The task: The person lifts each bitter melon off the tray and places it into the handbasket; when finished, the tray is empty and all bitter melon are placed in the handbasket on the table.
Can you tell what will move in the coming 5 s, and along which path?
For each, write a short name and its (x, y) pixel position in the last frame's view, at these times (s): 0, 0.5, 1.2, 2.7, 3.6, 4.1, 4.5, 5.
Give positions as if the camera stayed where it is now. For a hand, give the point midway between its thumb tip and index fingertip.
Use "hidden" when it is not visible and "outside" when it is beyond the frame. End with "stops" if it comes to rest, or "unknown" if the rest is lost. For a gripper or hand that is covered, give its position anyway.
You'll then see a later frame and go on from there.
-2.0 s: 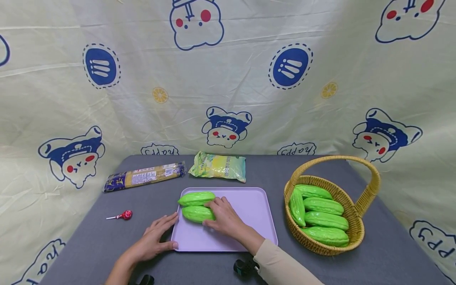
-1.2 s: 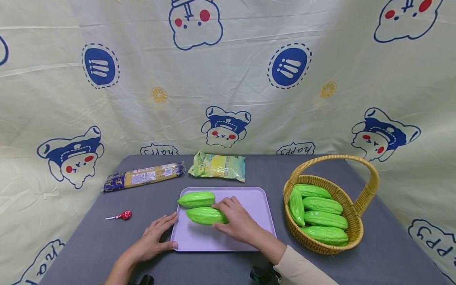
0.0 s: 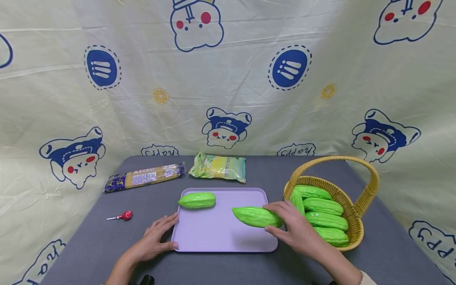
green bitter melon: (257, 217) (288, 221) (320, 222) (330, 219) stops
right hand: (270, 217) (300, 220) (331, 220) (342, 218) (339, 215) (338, 215) (338, 215) (334, 211)

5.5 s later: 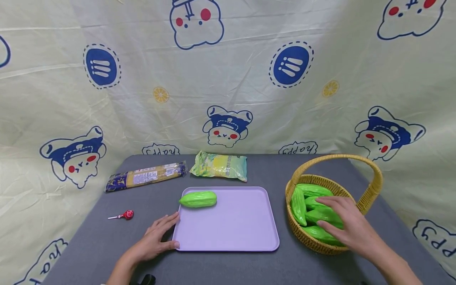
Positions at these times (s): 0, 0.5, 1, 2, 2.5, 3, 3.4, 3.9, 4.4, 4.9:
right hand: (321, 210) (301, 209) (275, 212) (239, 206) (229, 204) (223, 201) (218, 198) (212, 197) stops

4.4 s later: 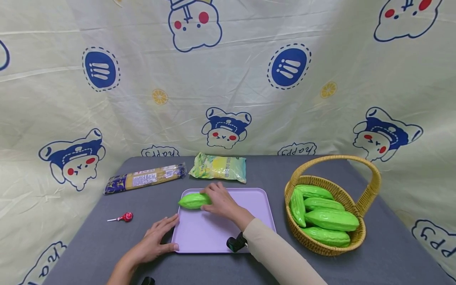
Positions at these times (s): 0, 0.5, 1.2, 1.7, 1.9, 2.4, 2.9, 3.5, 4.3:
green bitter melon: (197, 201) (195, 202) (196, 201) (198, 198) (203, 198) (218, 198) (240, 200) (272, 199) (313, 199)
right hand: (209, 199) (208, 200) (209, 199) (214, 197) (218, 197) (233, 197) (253, 199) (286, 198) (326, 199)

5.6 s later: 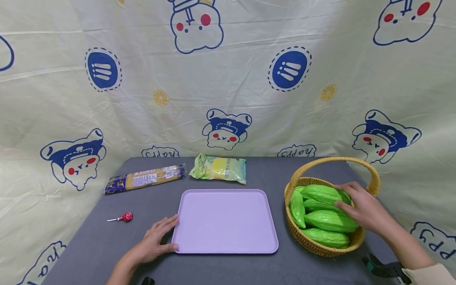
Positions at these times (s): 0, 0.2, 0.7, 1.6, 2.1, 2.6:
right hand: (338, 193) (338, 193) (336, 196) (333, 198) (331, 200) unknown

